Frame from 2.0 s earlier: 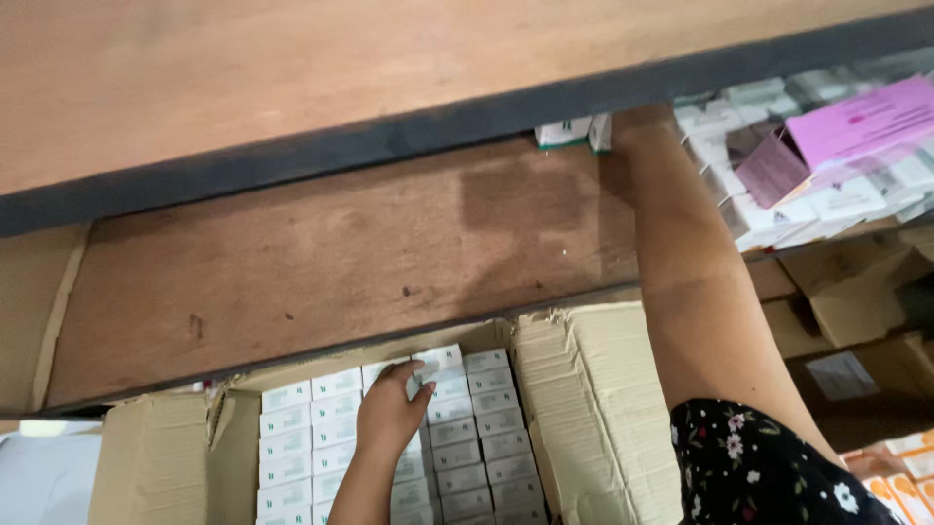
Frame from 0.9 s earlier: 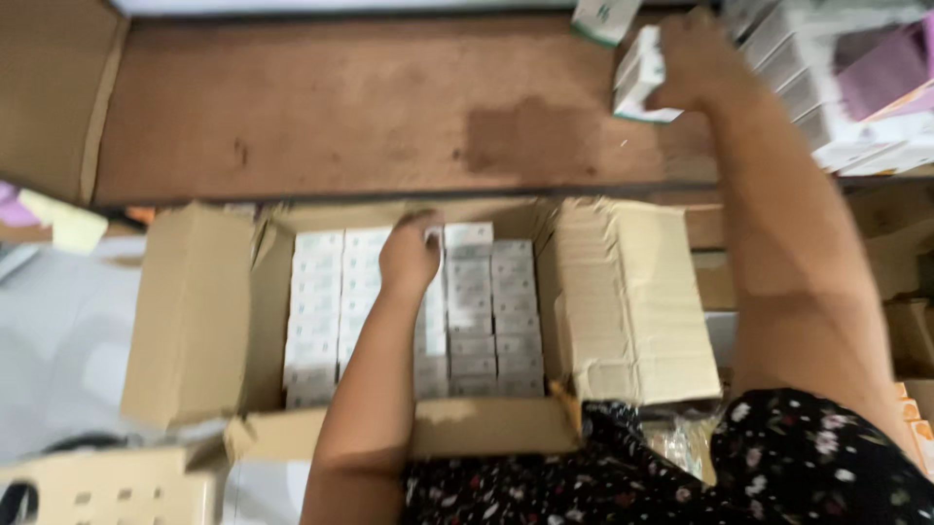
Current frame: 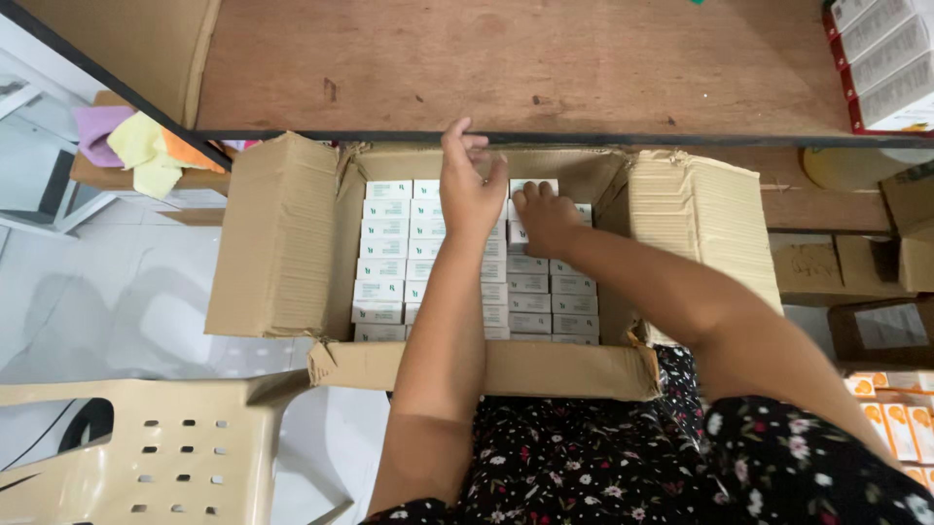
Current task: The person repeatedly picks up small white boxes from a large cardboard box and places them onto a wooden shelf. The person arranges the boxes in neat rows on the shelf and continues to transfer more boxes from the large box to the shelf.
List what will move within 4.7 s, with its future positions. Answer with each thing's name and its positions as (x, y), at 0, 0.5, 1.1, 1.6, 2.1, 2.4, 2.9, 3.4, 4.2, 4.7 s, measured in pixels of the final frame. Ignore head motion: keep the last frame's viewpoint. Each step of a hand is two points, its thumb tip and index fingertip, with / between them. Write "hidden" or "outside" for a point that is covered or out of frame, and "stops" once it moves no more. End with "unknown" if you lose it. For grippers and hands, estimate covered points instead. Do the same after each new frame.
bunch of white and green medicine boxes: (520, 223) (516, 227) (539, 219) stops
white and green medicine box: outside outside outside outside outside outside (526, 266) (526, 261) (538, 256) (538, 256)
left hand: (503, 159)/(468, 120) (507, 171)/(500, 154) (501, 249)/(512, 200) (556, 268)/(537, 200) (551, 271)/(540, 198) (542, 270)/(539, 198) (484, 206)/(502, 174) (515, 272)/(536, 197) (523, 288)/(536, 213) (529, 289)/(537, 212)
right hand: (530, 255)/(528, 200) (540, 267)/(518, 189) (554, 247)/(548, 186) (613, 111)/(622, 99) outside outside (558, 276)/(540, 247) (531, 279)/(538, 240) outside outside

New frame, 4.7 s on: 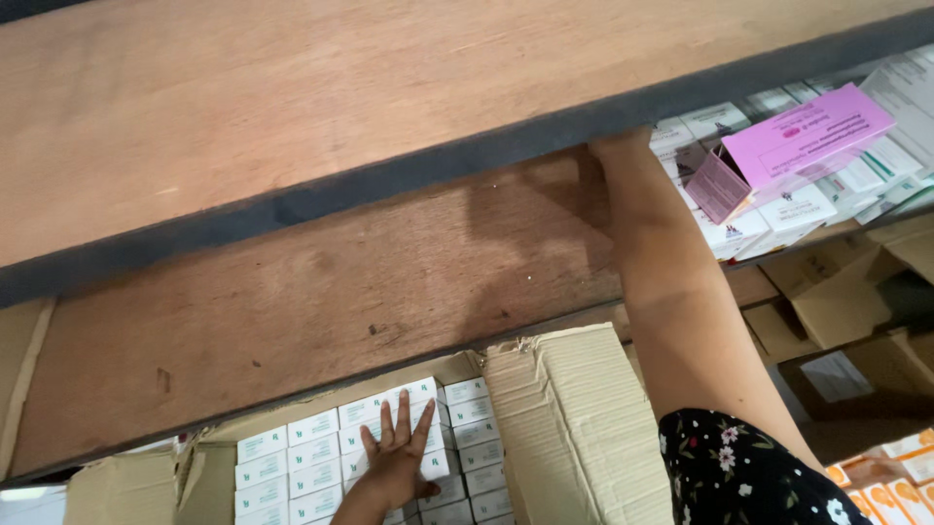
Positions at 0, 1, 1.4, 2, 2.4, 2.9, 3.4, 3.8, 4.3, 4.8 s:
bunch of white and green medicine boxes: hidden (534, 187) (432, 363) (432, 523) (429, 524) (430, 515) (436, 489) (442, 495) (451, 503) (451, 503)
left hand: (438, 498)/(429, 402) (436, 495)/(431, 402) (443, 468)/(426, 390) (429, 433)/(415, 383) (414, 468)/(417, 411) (429, 473)/(432, 461) (429, 482)/(425, 401) (438, 509)/(443, 400) outside/(467, 409) (482, 499)/(477, 432)
right hand: (581, 120)/(594, 78) (522, 194)/(526, 140) (454, 361)/(447, 294) (430, 524)/(448, 455) outside/(445, 462) outside/(458, 450) (453, 503)/(480, 444) (450, 506)/(467, 467) (441, 445)/(452, 383) (599, 285)/(633, 254)

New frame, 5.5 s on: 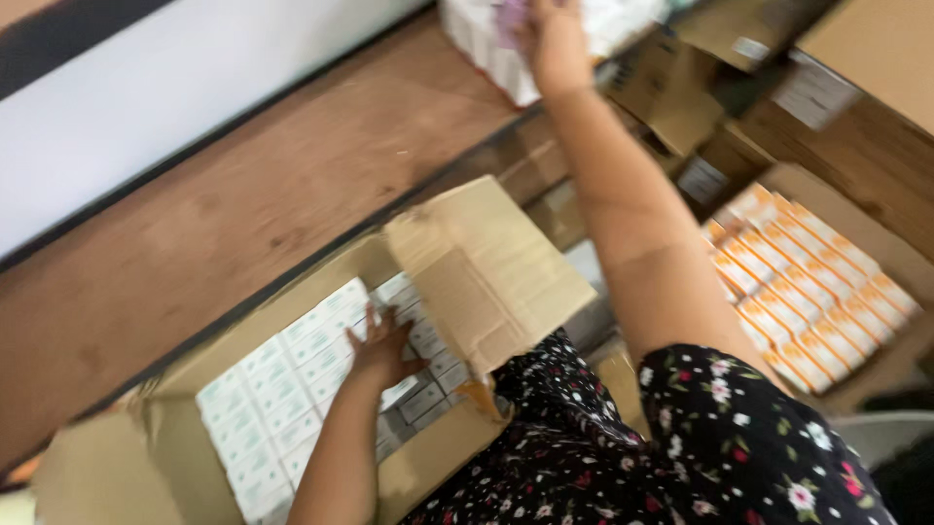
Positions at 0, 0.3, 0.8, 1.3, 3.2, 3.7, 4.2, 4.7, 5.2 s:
open pink carton: (518, 17) (572, 49) (649, 186) (677, 133) (717, 261) stops
white box with triangle logo and red base: hidden hidden hidden hidden hidden hidden (490, 97) (358, 290) (367, 281)
white box with triangle logo and red base: hidden hidden hidden hidden hidden hidden (503, 112) (381, 322) (395, 314)
left hand: (428, 369)/(412, 322) (427, 364)/(413, 321) (441, 306)/(424, 284) (500, 287)/(452, 217) (422, 303)/(421, 296) (338, 281)/(335, 276) (340, 281)/(331, 273) (306, 286)/(298, 283) (346, 287)/(335, 272)
right hand: (522, 30)/(532, 11) (555, 89)/(569, 75) (625, 277)/(638, 279) (670, 200)/(687, 196) (560, 76)/(531, 27) unknown

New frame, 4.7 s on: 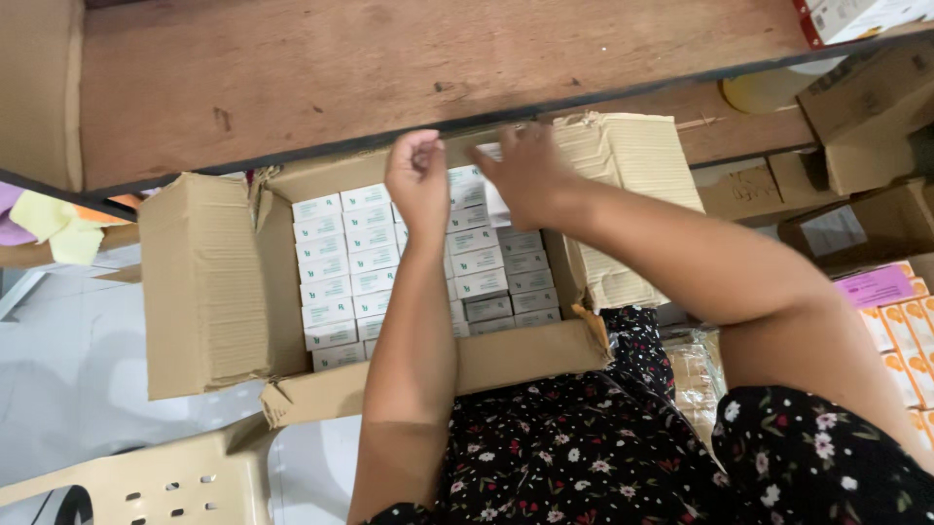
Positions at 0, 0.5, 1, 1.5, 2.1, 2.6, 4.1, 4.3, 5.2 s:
white box with triangle logo and red base: (492, 163) (488, 166) (492, 160) (467, 164) (466, 158) (464, 163) (475, 164) (484, 173) (490, 176)
white box with triangle logo and red base: (499, 204) (499, 210) (511, 204) (511, 213) (520, 217) hidden hidden hidden (521, 194)
left hand: (438, 142)/(434, 134) (466, 164)/(462, 144) (512, 223)/(479, 143) (469, 195)/(458, 128) (454, 192)/(455, 123) (463, 191)/(453, 126) (477, 200)/(458, 130) (481, 206)/(470, 136) (493, 218)/(479, 140)
right hand: (519, 219)/(474, 142) (493, 207)/(502, 127) (495, 201)/(505, 139) (517, 177)/(513, 164) (515, 201)/(509, 189) (527, 218)/(504, 188) (505, 166)/(506, 151) (507, 181)/(503, 158) (528, 180)/(521, 145)

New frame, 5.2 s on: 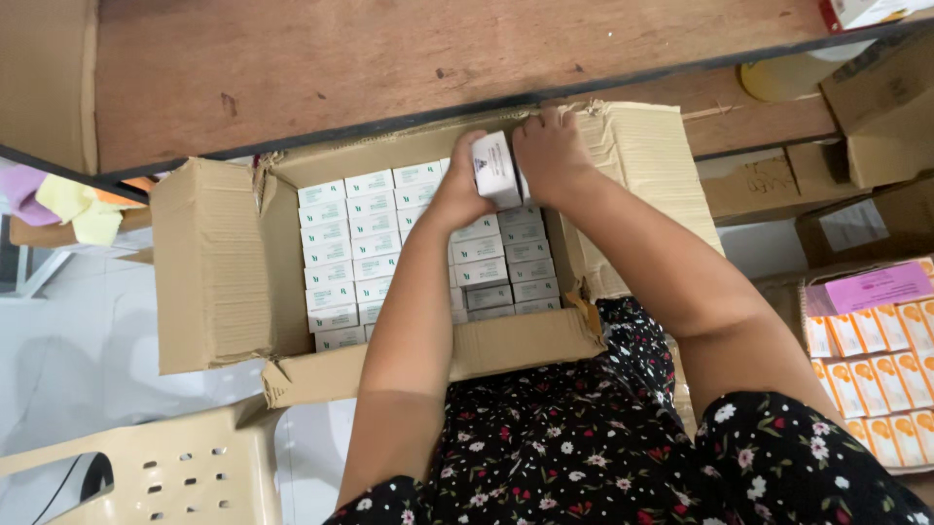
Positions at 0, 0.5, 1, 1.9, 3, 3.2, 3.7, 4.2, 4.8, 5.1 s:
white box with triangle logo and red base: (495, 168) (490, 163) (482, 176) (478, 172) (457, 166) (416, 156) (427, 156) (417, 141) (412, 139) (404, 142)
white box with triangle logo and red base: (525, 187) hidden hidden (522, 204) (522, 204) (524, 203) (526, 202) (525, 170) (505, 168) (501, 184)
left hand: (497, 210)/(484, 131) (501, 204)/(477, 131) (499, 224)/(474, 159) (497, 225)/(478, 167) (506, 201)/(471, 130) (481, 189)/(439, 113) (485, 190)/(441, 114) (474, 172)/(416, 108) (474, 173)/(416, 104) (470, 174)/(408, 108)
right hand: (534, 172)/(527, 137) (513, 205)/(506, 127) (511, 190)/(501, 136) (522, 193)/(493, 153) (515, 206)/(499, 131) (529, 226)/(517, 178) (513, 184)/(506, 176) (530, 229)/(523, 217) (512, 194)/(506, 160) (516, 190)/(510, 159)

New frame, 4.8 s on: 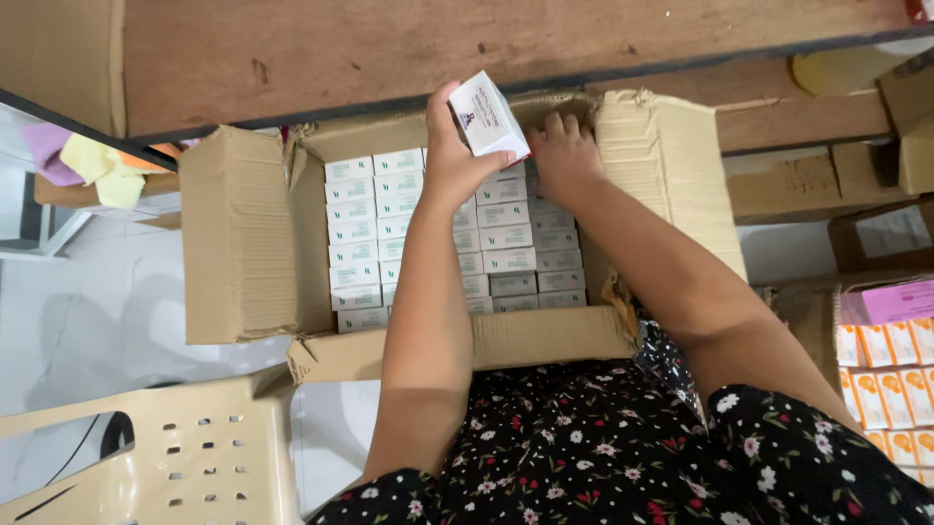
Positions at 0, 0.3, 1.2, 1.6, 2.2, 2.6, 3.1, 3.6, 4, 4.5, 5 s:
white box with triangle logo and red base: (487, 118) (481, 121) (523, 290) (537, 293) (364, 163) (341, 153) (342, 157) (351, 151) stops
white box with triangle logo and red base: (537, 153) (530, 170) (538, 202) (537, 256) (429, 162) (385, 148) (404, 149) stops
left hand: (509, 157)/(456, 81) (505, 157)/(448, 84) (541, 310)/(492, 260) (550, 315)/(503, 271) (396, 183)/(325, 155) (344, 178)/(329, 140) (361, 178)/(327, 143) (390, 165)/(379, 153) (518, 168)/(510, 152) (483, 162)/(479, 153) (487, 166)/(484, 154)
right hand: (543, 181)/(539, 145) (546, 177)/(542, 144) (551, 226)/(548, 176) (558, 277)/(521, 236) (453, 184)/(427, 143) (408, 161)/(392, 135) (465, 189)/(457, 158) outside outside outside outside

